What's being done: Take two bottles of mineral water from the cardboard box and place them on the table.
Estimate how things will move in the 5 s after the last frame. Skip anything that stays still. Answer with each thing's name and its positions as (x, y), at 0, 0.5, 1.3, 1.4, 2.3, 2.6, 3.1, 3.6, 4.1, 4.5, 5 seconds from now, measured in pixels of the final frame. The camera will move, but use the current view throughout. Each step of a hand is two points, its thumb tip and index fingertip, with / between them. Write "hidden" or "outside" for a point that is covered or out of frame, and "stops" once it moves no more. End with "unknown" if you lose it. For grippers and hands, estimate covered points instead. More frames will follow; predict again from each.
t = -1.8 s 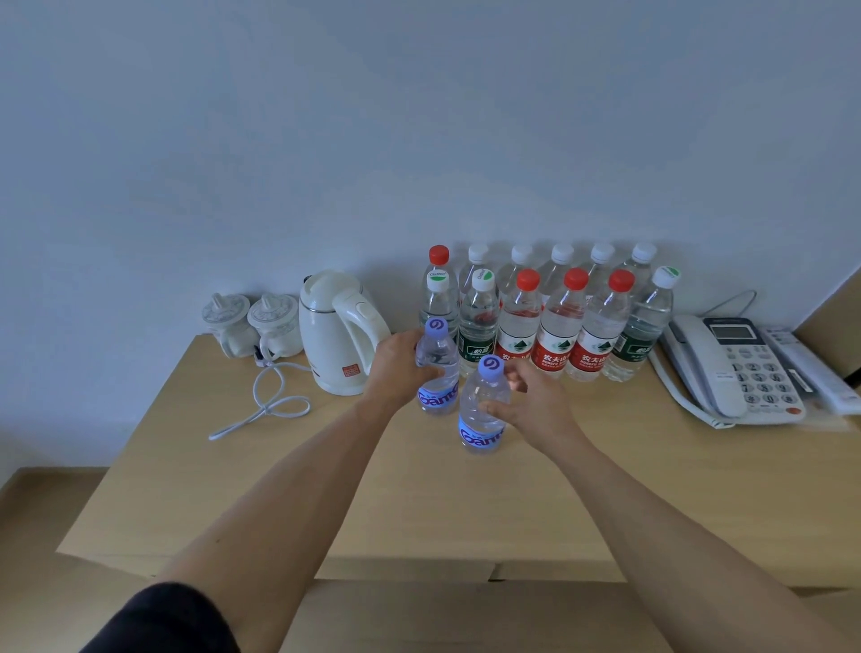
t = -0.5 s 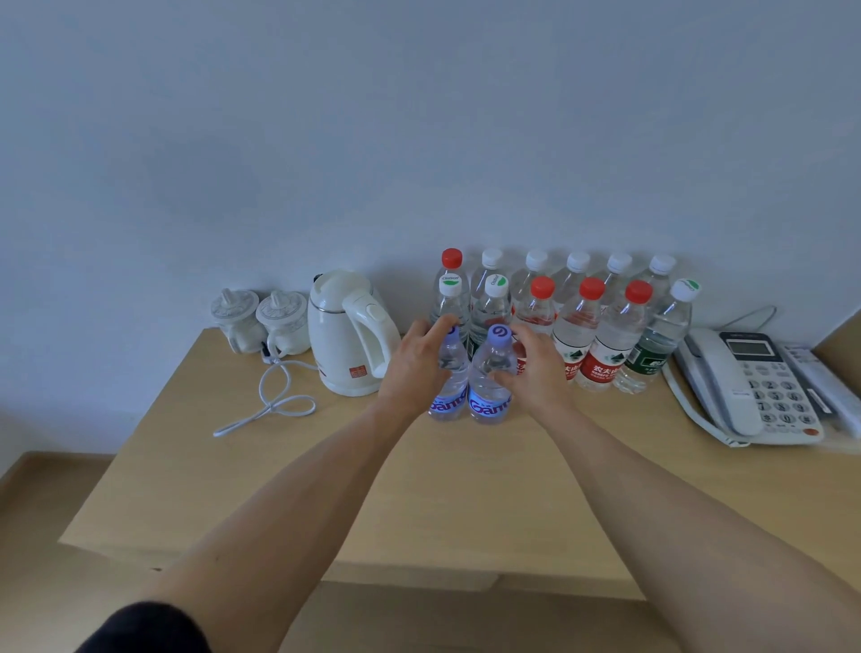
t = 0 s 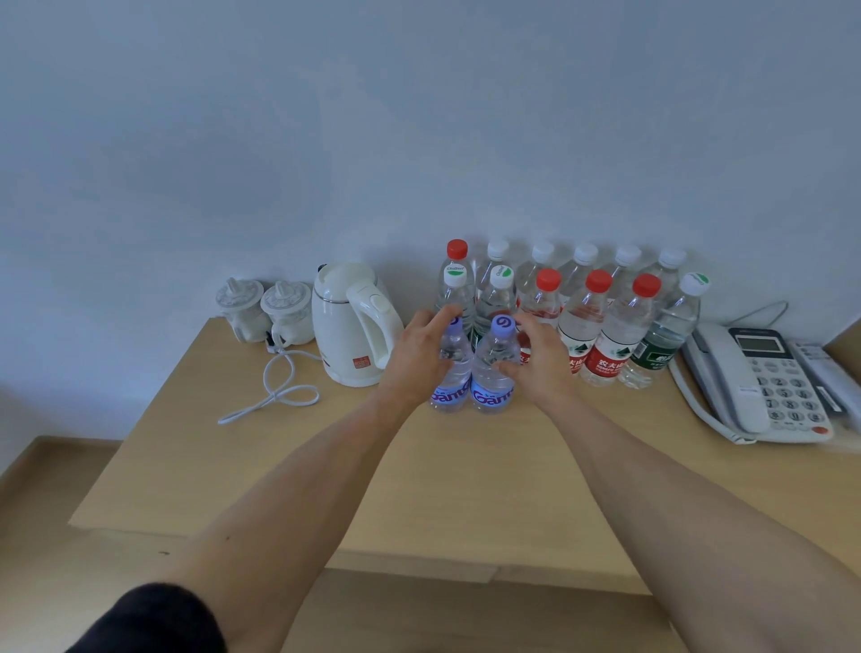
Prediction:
left hand: (444, 363)/(456, 313) (442, 353)/(455, 304) (553, 269)/(551, 239) (588, 277)/(588, 249) outside outside outside outside outside outside unknown
right hand: (494, 367)/(504, 322) (508, 362)/(512, 322) (606, 347)/(598, 308) (634, 359)/(631, 316) outside outside outside outside outside unknown

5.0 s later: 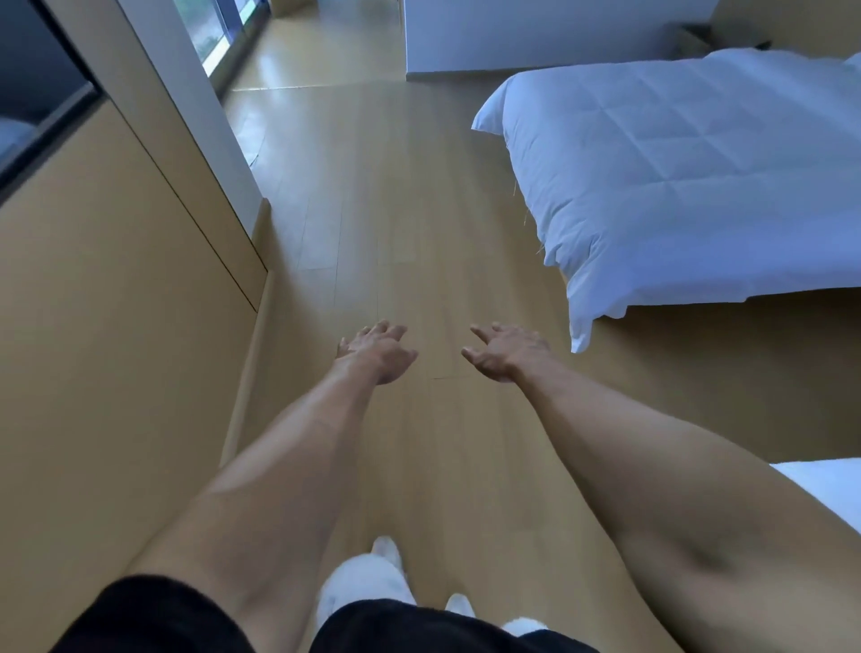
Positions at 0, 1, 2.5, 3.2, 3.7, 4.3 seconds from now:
left hand: (413, 348)/(402, 324) (397, 157)/(393, 152) (408, 37)/(407, 39) (425, 5)/(422, 6) outside outside
right hand: (464, 347)/(476, 323) (419, 157)/(429, 151) (418, 41)/(426, 41) (431, 6)/(436, 7) outside outside

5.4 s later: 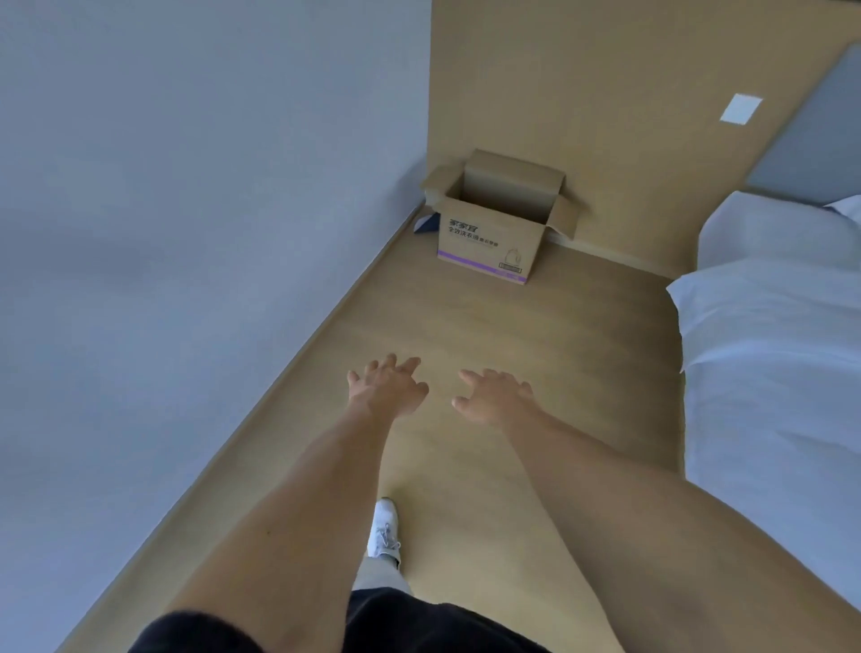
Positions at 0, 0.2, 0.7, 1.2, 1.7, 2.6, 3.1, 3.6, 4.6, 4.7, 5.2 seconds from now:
purple-capped Ganten water bottle: hidden hidden (519, 225) (519, 225) (519, 225) (519, 225) (519, 225) (519, 229) (515, 230) (514, 229) (498, 211)
purple-capped Ganten water bottle: hidden hidden (535, 230) (535, 230) (535, 230) (535, 230) (535, 230) (535, 232) (529, 237) (527, 236) (512, 217)
left hand: (421, 382)/(416, 356) (422, 310)/(422, 292) (448, 230)/(449, 220) (477, 162)/(479, 160) (506, 143)/(509, 142) (511, 186)/(510, 184) (513, 228)/(511, 223) (519, 231)/(518, 227) (516, 234)/(512, 228) (515, 233)/(511, 228) (502, 211)/(501, 208)
right hand: (455, 397)/(463, 371) (453, 320)/(464, 305) (467, 234)/(478, 228) (496, 172)/(502, 170) (518, 149)/(528, 154) (514, 185)/(523, 186) (525, 227)/(539, 229) (530, 232)/(543, 233) (524, 239)/(536, 235) (522, 239)/(533, 235) (511, 217)/(516, 217)

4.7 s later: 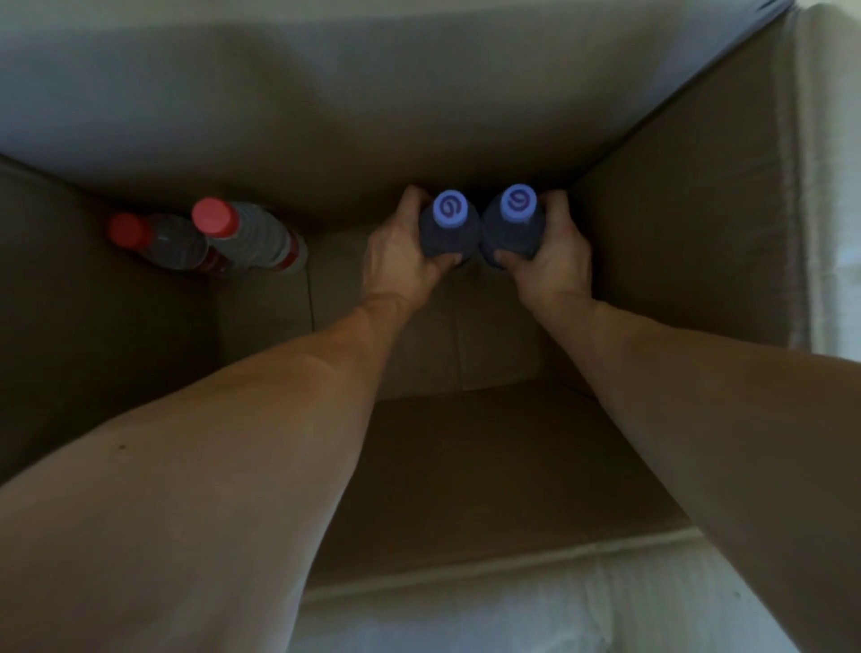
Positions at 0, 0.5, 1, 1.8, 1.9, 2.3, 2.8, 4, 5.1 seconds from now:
purple-capped Ganten water bottle: (449, 229) (361, 288) (137, 232) hidden hidden hidden hidden hidden hidden
purple-capped Ganten water bottle: (513, 225) (453, 278) (421, 221) hidden hidden hidden hidden hidden hidden
left hand: (463, 255)/(428, 212) (380, 277)/(359, 222) (108, 16)/(173, 70) unknown
right hand: (497, 254)/(531, 204) (449, 293)/(468, 241) (396, 81)/(389, 180) unknown

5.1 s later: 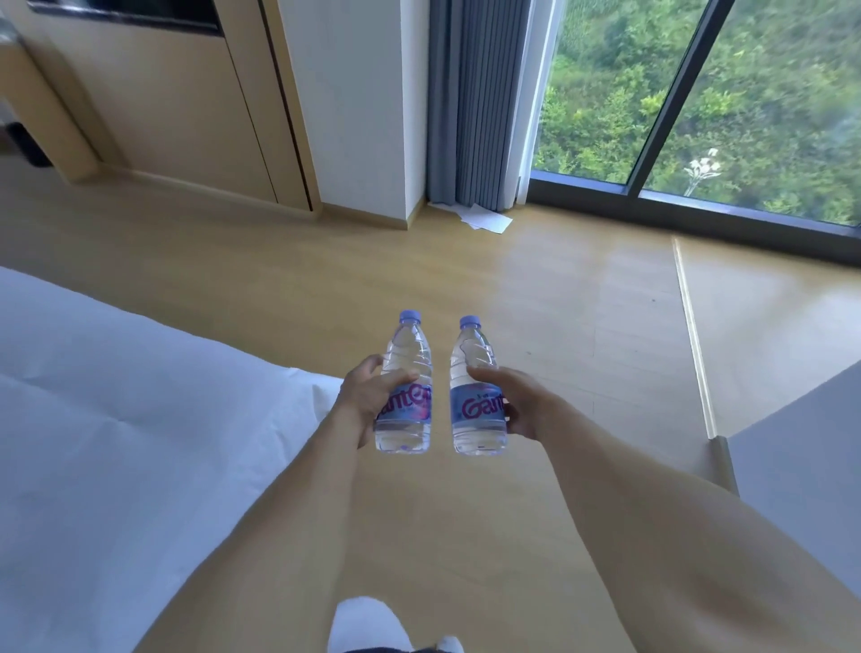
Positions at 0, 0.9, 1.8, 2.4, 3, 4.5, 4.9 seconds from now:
purple-capped Ganten water bottle: (405, 386) (363, 204) (266, 142) (175, 135) (104, 126) outside outside
purple-capped Ganten water bottle: (476, 389) (409, 210) (297, 140) (203, 131) (134, 123) outside outside
left hand: (420, 374)/(410, 367) (371, 191)/(361, 198) (273, 132)/(252, 135) (177, 124)/(166, 133) (107, 118)/(96, 125) outside outside
right hand: (463, 375)/(468, 383) (400, 200)/(405, 211) (289, 133)/(291, 139) (194, 126)/(198, 132) (126, 118)/(130, 125) outside outside

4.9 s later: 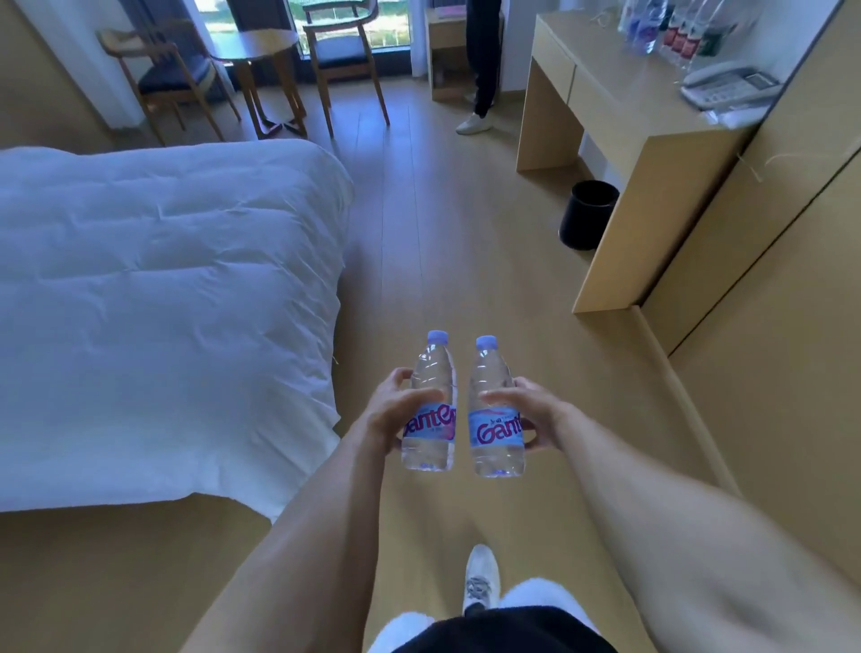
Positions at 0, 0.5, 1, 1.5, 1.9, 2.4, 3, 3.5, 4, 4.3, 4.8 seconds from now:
purple-capped Ganten water bottle: (430, 404) (426, 273) (427, 173) (446, 116) (475, 75) (516, 44) (575, 25) (625, 7) (644, 16) (638, 20) (635, 9)
purple-capped Ganten water bottle: (495, 409) (474, 278) (464, 181) (479, 128) (503, 91) (540, 61) (595, 34) (641, 27) (654, 29) (651, 36) (646, 19)
left hand: (444, 397)/(427, 377) (436, 266)/(425, 259) (435, 166)/(429, 163) (453, 111)/(446, 110) (482, 70)/(475, 69) (523, 37)/(522, 40) (578, 20)/(583, 19) (621, 3)/(634, 9) (634, 20)/(653, 14) (629, 25)/(648, 18) (640, 6)/outside
right hand: (476, 401)/(489, 395) (461, 269)/(472, 273) (453, 171)/(463, 177) (471, 120)/(478, 127) (497, 82)/(503, 91) (535, 51)/(542, 61) (593, 25)/(602, 33) (633, 20)/(656, 26) (641, 33)/(668, 24) (639, 40)/(664, 31) (647, 20)/(667, 2)

